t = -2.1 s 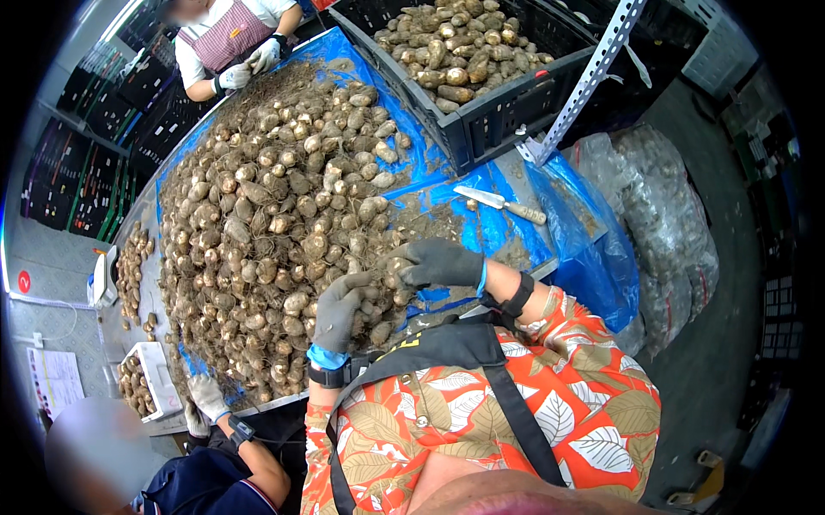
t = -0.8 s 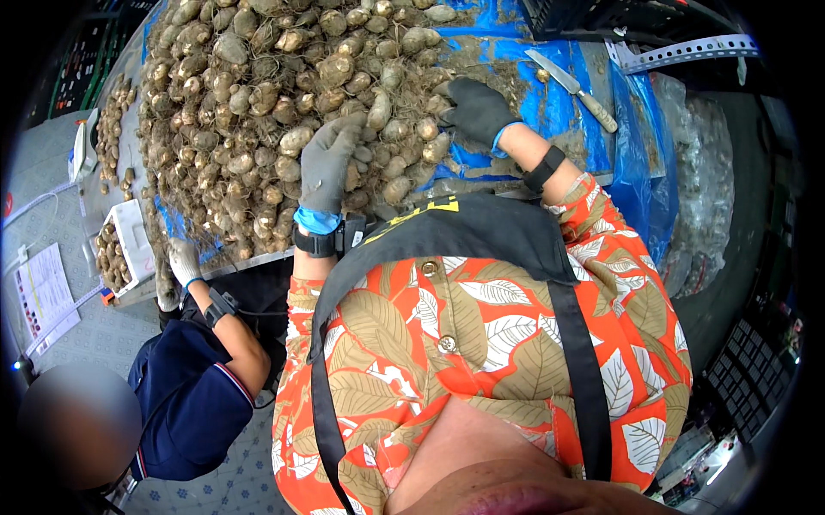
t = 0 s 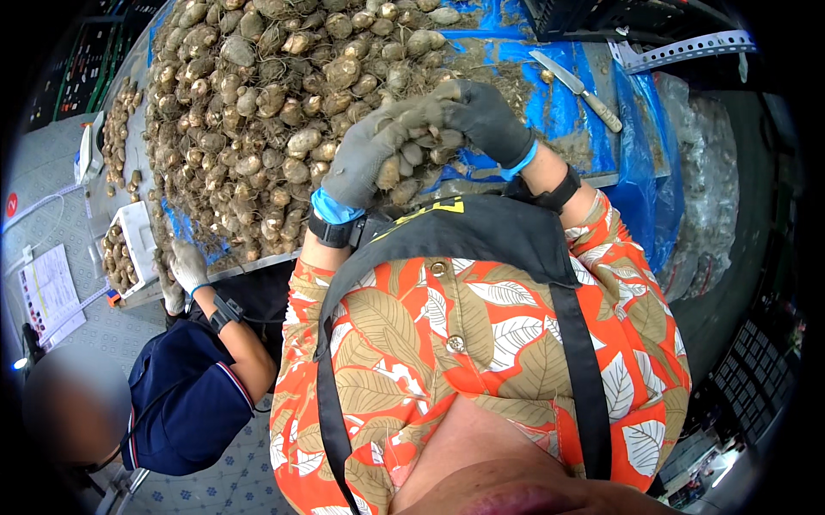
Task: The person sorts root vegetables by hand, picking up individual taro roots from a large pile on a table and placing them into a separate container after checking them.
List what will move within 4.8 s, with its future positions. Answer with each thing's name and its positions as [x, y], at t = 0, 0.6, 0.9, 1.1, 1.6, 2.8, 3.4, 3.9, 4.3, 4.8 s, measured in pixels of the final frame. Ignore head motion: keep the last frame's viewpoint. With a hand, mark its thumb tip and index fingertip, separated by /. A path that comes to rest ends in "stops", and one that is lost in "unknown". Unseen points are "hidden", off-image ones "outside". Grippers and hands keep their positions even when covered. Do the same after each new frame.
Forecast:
small brown oval taro root: hidden hidden hidden hidden hidden [382, 174] [372, 163] [376, 158] [385, 154] [371, 171]
small taro root with pale tip: [420, 113] [406, 117] [406, 115] [403, 108] [406, 123] [399, 114] [387, 112] [394, 115] [404, 114] [402, 124]
left hand: [406, 127]/[417, 106] [403, 124]/[396, 90] [407, 123]/[404, 97] [395, 119]/[398, 95] [410, 124]/[410, 103] [399, 117]/[403, 98] [375, 111]/[388, 87] [383, 107]/[397, 93] [381, 100]/[398, 93] [398, 130]/[401, 103]
right hand: [430, 119]/[419, 117] [428, 134]/[419, 128] [446, 80]/[433, 67] [416, 117]/[397, 91] [446, 79]/[442, 80] [447, 86]/[437, 84] [418, 144]/[420, 132] [421, 165]/[413, 153] [413, 133]/[421, 116] [433, 142]/[418, 123]

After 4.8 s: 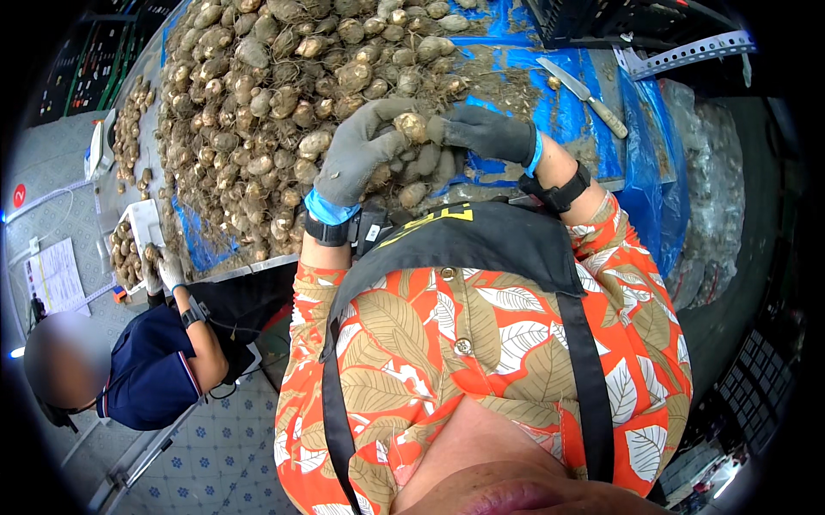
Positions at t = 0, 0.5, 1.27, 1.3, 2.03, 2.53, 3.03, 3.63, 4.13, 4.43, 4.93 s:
small brown oval taro root: [380, 173] [384, 169] [380, 166] [380, 166] [376, 164] [278, 168] hidden hidden hidden hidden hidden
small taro root with pale tip: [411, 127] [407, 123] [411, 131] [410, 131] [392, 120] [277, 147] hidden hidden hidden hidden hidden
left hand: [407, 133]/[411, 107] [408, 131]/[408, 94] [412, 137]/[411, 119] [411, 136]/[410, 119] [374, 113]/[398, 113] [257, 150]/[279, 129] [102, 206]/[114, 187] [382, 121]/[400, 119] [413, 146]/[418, 134] [410, 142]/[416, 132] [409, 143]/[412, 126]
right hand: [441, 146]/[427, 127] [454, 98]/[441, 108] [437, 120]/[433, 131] [443, 111]/[436, 123] [433, 135]/[427, 126] [485, 114]/[482, 117] [485, 127]/[487, 134] [459, 159]/[458, 124] [460, 167]/[445, 119] [452, 155]/[443, 110] [469, 130]/[465, 99]

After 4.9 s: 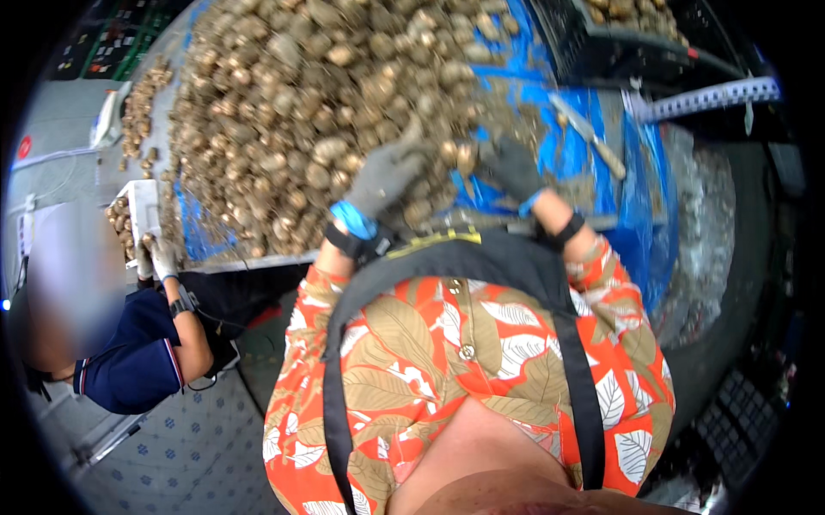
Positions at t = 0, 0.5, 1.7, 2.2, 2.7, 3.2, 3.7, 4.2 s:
round taro root with pale end: [465, 157] [476, 144] [422, 132] [424, 140] [423, 134] [416, 128] [425, 139] [425, 136]
left hand: [420, 161]/[424, 146] [415, 156]/[422, 149] [420, 133]/[423, 112] [430, 143]/[416, 94] [432, 143]/[417, 91] [421, 144]/[409, 89] [429, 152]/[415, 94] [425, 152]/[421, 93]
right hand: [478, 156]/[477, 126] [469, 153]/[474, 123] [452, 137]/[447, 125] [457, 124]/[456, 125] [438, 168]/[441, 153] [451, 144]/[447, 139] [441, 139]/[430, 129] [447, 148]/[450, 135]

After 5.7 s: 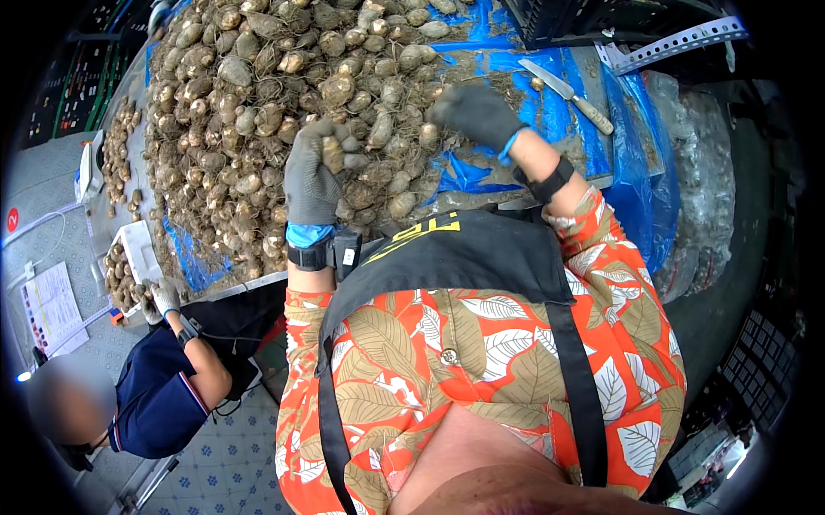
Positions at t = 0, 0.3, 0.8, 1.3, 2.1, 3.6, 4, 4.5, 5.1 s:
round taro root with pale end: [333, 154] [353, 168] [364, 171] [376, 174] hidden [383, 165] [388, 165] [379, 173] hidden
hairy taro root with white pointed tip: hidden [437, 94] [402, 126] [382, 127] [390, 137] [395, 127] [396, 125] [390, 132] [393, 141]
left hand: [304, 133]/[329, 123] [348, 129]/[366, 120] [405, 140]/[396, 106] [381, 126]/[389, 116] [398, 140]/[373, 99] [383, 123]/[399, 112] [395, 128]/[391, 94] [393, 134]/[395, 112] [394, 151]/[400, 120]
right hand: [443, 128]/[431, 112] [441, 101]/[444, 75] [424, 124]/[422, 123] [414, 140]/[402, 127] [392, 115]/[390, 109] [412, 121]/[404, 109] [439, 117]/[425, 103] [436, 109]/[438, 115] [423, 150]/[425, 140]

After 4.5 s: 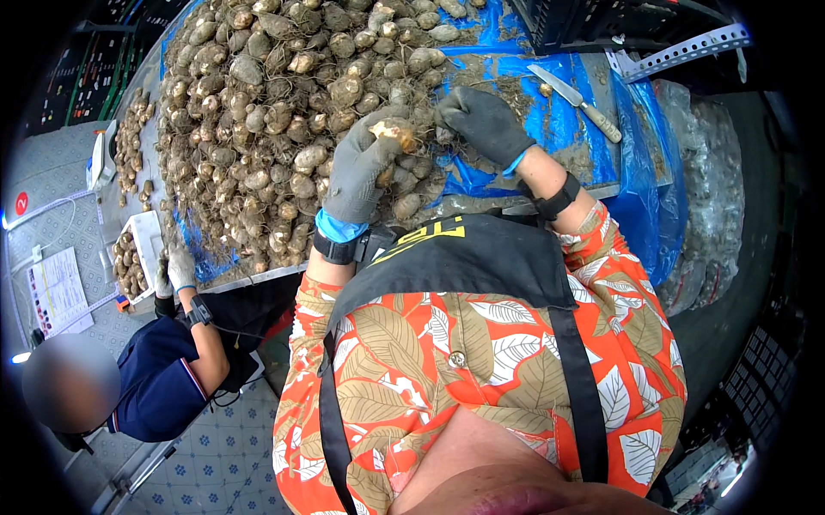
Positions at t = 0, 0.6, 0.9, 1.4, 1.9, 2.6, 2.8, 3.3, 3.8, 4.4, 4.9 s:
round taro root with pale end: [384, 174] hidden hidden hidden hidden hidden hidden hidden hidden [369, 166] [370, 160]
hairy taro root with white pointed tip: [396, 134] [398, 143] [400, 130] [406, 138] [401, 133] [404, 133] [401, 129] [396, 123] [394, 117] [380, 117] [382, 116]
left hand: [398, 136]/[402, 114] [399, 152]/[407, 122] [393, 139]/[383, 94] [408, 148]/[413, 130] [391, 150]/[396, 112] [405, 142]/[392, 90] [404, 139]/[389, 85] [388, 141]/[373, 82] [396, 131]/[384, 86] [379, 126]/[390, 100] [380, 116]/[383, 98]
right hand: [443, 112]/[445, 119] [428, 153]/[431, 142] [435, 136]/[411, 111] [422, 146]/[398, 121] [452, 149]/[450, 140] [430, 120]/[418, 114] [419, 122]/[410, 114] [415, 133]/[415, 97] [413, 125]/[409, 98] [434, 154]/[438, 139] [424, 178]/[420, 167]

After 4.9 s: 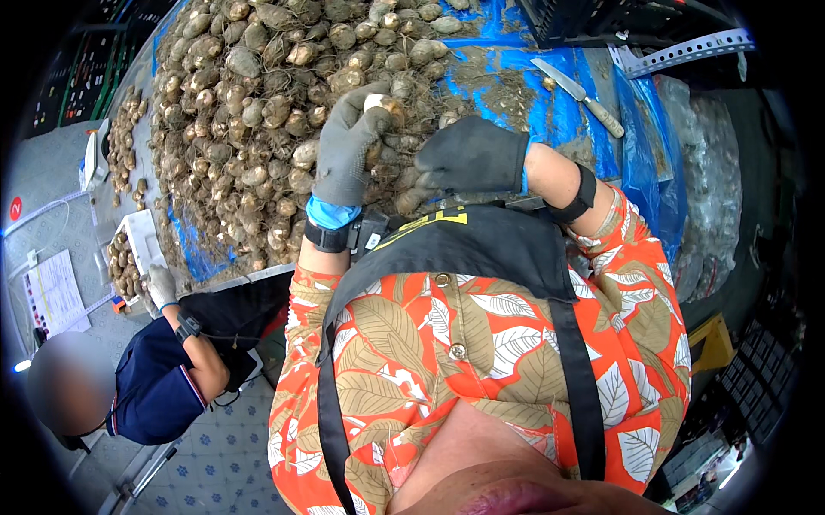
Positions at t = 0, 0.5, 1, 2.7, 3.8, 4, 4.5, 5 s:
hairy taro root with white pointed tip: [384, 109] [397, 124] [403, 138] hidden hidden hidden hidden hidden
grey-brown oblong taro root: hidden hidden hidden hidden [452, 120] [452, 120] [454, 117] [420, 133]
left hand: [383, 109]/[384, 91] [401, 122]/[406, 107] [399, 116]/[408, 118] [140, 191]/[143, 194] [230, 205]/[204, 203] [227, 209]/[205, 203] [230, 217]/[218, 196] [425, 143]/[397, 83]
right hand: [428, 173]/[424, 161] [422, 162]/[423, 147] [414, 157]/[425, 130] [491, 167]/[503, 166] [475, 171]/[490, 168] [472, 148]/[475, 136] [450, 131]/[456, 105] [435, 131]/[411, 107]

